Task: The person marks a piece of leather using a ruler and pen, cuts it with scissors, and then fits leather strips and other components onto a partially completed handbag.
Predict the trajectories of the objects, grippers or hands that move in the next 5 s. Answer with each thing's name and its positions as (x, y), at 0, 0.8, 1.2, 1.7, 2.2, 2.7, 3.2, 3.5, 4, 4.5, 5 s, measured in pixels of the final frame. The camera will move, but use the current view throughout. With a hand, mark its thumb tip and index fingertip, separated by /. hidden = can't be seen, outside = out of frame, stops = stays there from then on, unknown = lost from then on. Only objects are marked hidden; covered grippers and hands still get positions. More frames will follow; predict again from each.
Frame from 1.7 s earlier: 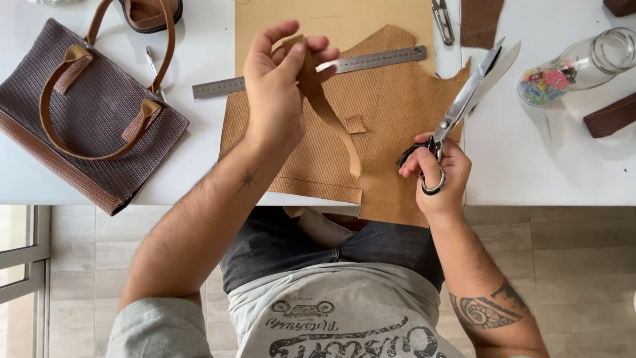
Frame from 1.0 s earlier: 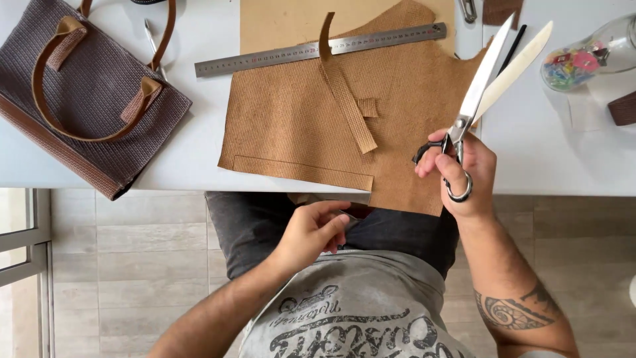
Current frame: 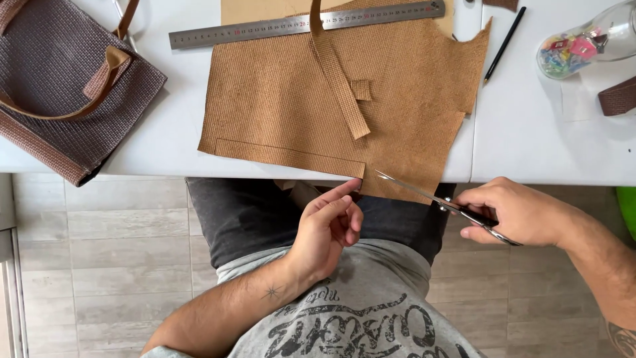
large steel scissors with black handles: (447, 205) (434, 202) (404, 190) (387, 185) (390, 187) (390, 187) (391, 187) (388, 186) (377, 183) stops
large tan textured leather sheet: (341, 97) (340, 98) (338, 97) (327, 101) (323, 100) (323, 101) (322, 100) (319, 100) (315, 101) stops
left hand: (349, 198)/(362, 181) (355, 170)/(357, 199) (352, 176)/(347, 209) (343, 175)/(334, 209) (341, 181)/(328, 216) (339, 181)/(326, 214) (339, 181)/(326, 216) (332, 175)/(322, 213) (330, 176)/(319, 214) (330, 178)/(318, 216) (323, 175)/(309, 213)
right hand: (463, 234)/(471, 226) (451, 231)/(445, 223) (421, 222)/(414, 215) (405, 212)/(402, 210) (407, 210)/(412, 210) (409, 207)/(424, 208) (410, 207)/(424, 208) (409, 211)/(420, 206) (396, 205)/(406, 201) (397, 204)/(417, 199) (398, 207)/(408, 201)

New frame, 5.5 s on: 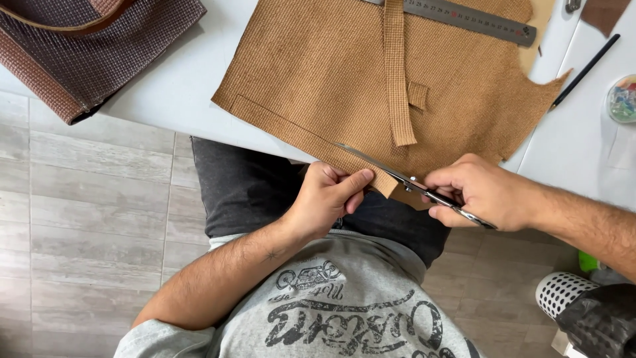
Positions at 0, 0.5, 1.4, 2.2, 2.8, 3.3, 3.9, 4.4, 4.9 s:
large steel scissors with black handles: (411, 184) (413, 186) (404, 181) (404, 181) (393, 175) (395, 176) (381, 167) (383, 169) (390, 171)
long brown leather strip: hidden hidden (317, 151) (318, 152) (317, 152) (317, 152) (323, 152) (323, 151) (331, 156)
left hand: (373, 169)/(350, 210) (370, 168)/(353, 206) (365, 166)/(345, 205) (346, 159)/(330, 203) (347, 160)/(331, 198) (347, 160)/(329, 202) (335, 154)/(327, 187) (335, 155)/(329, 186) (330, 149)/(323, 186)
right hand: (428, 211)/(443, 210) (432, 210)/(445, 213) (420, 209)/(441, 203) (420, 210)/(435, 204) (410, 206)/(421, 203) (414, 203)/(442, 198) (400, 201)/(395, 192) (408, 196)/(407, 194) (416, 202)/(419, 197)

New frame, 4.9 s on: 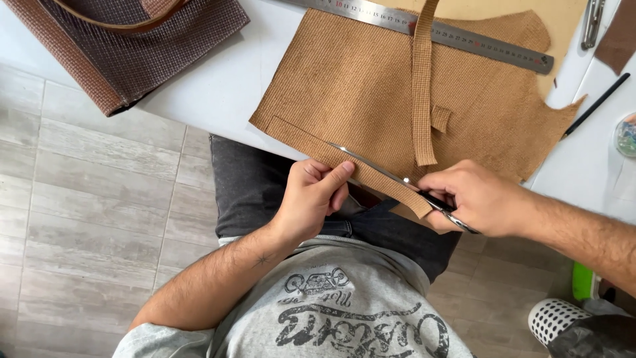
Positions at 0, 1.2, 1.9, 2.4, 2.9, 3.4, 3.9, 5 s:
large steel scissors with black handles: (405, 184) (399, 181) (386, 177) (388, 180) (375, 170) (376, 172) (371, 168) (362, 164)
long brown leather strip: (352, 166) (349, 169) (352, 173) (355, 175) (348, 169) (351, 172) (344, 170) (335, 166)
left hand: (351, 159)/(342, 195) (347, 162)/(331, 203) (347, 163)/(330, 203) (346, 164)/(328, 205) (332, 154)/(327, 185) (330, 154)/(323, 189) (317, 147)/(315, 176) (301, 141)/(306, 172)
right hand: (430, 216)/(433, 211) (419, 205)/(441, 206) (404, 201)/(422, 202) (407, 204)/(434, 203) (396, 198)/(390, 190) (401, 193)/(397, 193) (390, 198)/(382, 186) (385, 195)/(379, 188)

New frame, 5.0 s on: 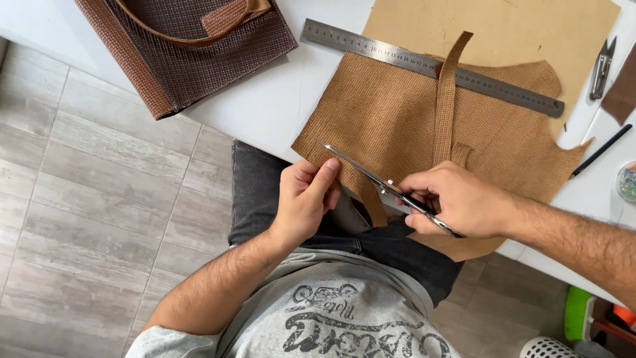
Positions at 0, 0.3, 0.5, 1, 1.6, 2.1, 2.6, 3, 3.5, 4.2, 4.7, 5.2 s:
large steel scissors with black handles: (388, 187) (377, 177) (377, 177) (379, 179) (373, 171) (370, 170) (365, 170) (355, 163) (373, 106) (522, 263) (552, 266) (534, 249)
large tan textured leather sheet: (436, 139) (438, 139) (437, 140) (437, 139) (439, 139) (440, 141) (439, 141) (433, 138) (423, 131) stops
long brown leather strip: (363, 187) (363, 185) (362, 186) (362, 186) (360, 183) (358, 184) (355, 181) (341, 166) (318, 148) (500, 190) (514, 194) (503, 192)
left hand: (334, 160)/(335, 190) (336, 158)/(337, 187) (338, 159)/(338, 187) (337, 159)/(337, 190) (331, 153)/(332, 181) (331, 153)/(333, 184) (335, 157)/(336, 189) (328, 143)/(329, 167) (309, 109)/(307, 132) (513, 188)/(486, 213) (527, 202)/(493, 223) (508, 197)/(474, 221)
right hand: (408, 219)/(402, 211) (396, 208)/(391, 201) (396, 209)/(390, 200) (400, 204)/(400, 204) (393, 203)/(388, 190) (388, 199)/(391, 195) (381, 198)/(379, 188) (367, 195)/(373, 188) (358, 138)/(358, 135) (453, 270)/(446, 239) (470, 271)/(462, 244) (461, 264)/(454, 245)

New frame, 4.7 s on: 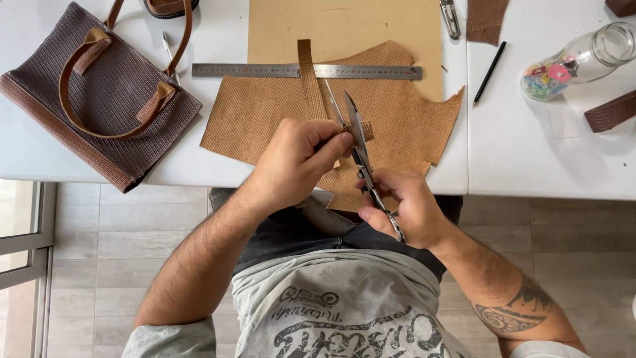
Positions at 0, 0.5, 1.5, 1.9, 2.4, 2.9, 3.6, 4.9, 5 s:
large steel scissors with black handles: (362, 168) (353, 163) (344, 163) (343, 166) (451, 65) (422, 18) (420, 13) stops
long brown leather strip: (313, 99) (313, 99) (313, 99) (313, 99) (313, 99) (313, 99) (313, 99) (346, 38) (355, 21)
long brown leather strip: (339, 133) (334, 136) (326, 136) (328, 138) (261, 75) (236, 69) (301, 110) (310, 127) (310, 127)
left hand: (348, 135)/(342, 161) (337, 137)/(330, 166) (324, 139)/(320, 166) (331, 143)/(313, 167) (261, 70)/(260, 84) (186, 44)/(214, 6) (238, 64)/(285, 71) outside (343, 11)/(334, 20)
right hand: (359, 207)/(358, 191) (355, 206)/(356, 195) (345, 204)/(347, 201) (339, 193)/(344, 190) (435, 102)/(470, 58) (418, 56)/(429, 16) (354, 127)/(345, 129) (345, 162)/(353, 146) (350, 158)/(355, 146)

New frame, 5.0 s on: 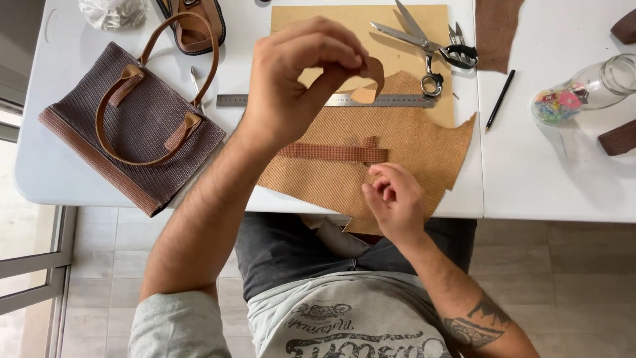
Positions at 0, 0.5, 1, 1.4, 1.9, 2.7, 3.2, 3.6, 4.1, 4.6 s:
long brown leather strip: (376, 69) (336, 143) (320, 164) (326, 127) stops
small tan leather square: (366, 164) (366, 164) (366, 164) (366, 164) (366, 164) (366, 164) (366, 164) (355, 160) (426, 117) (420, 121)
small reddish-brown leather offcut: (371, 142) (371, 142) (371, 142) (371, 142) (371, 142) (368, 144) (412, 128) stops
left hand: (364, 60)/(357, 69) (294, 129)/(321, 129) (298, 130)/(302, 111) (269, 121)/(266, 108) (267, 122)/(263, 113) (301, 164)/(290, 147) (294, 159)/(291, 147) (294, 158)/(291, 146) (293, 158)/(290, 148) (226, 141)/(216, 126)
right hand: (366, 184)/(370, 172) (363, 196)/(357, 161) (348, 208)/(339, 207) (384, 123)/(383, 119) (384, 124)/(382, 122) (376, 135)/(362, 143) (422, 126)/(414, 106) (358, 157)/(363, 160) (434, 125)/(435, 122) (347, 159)/(355, 137)

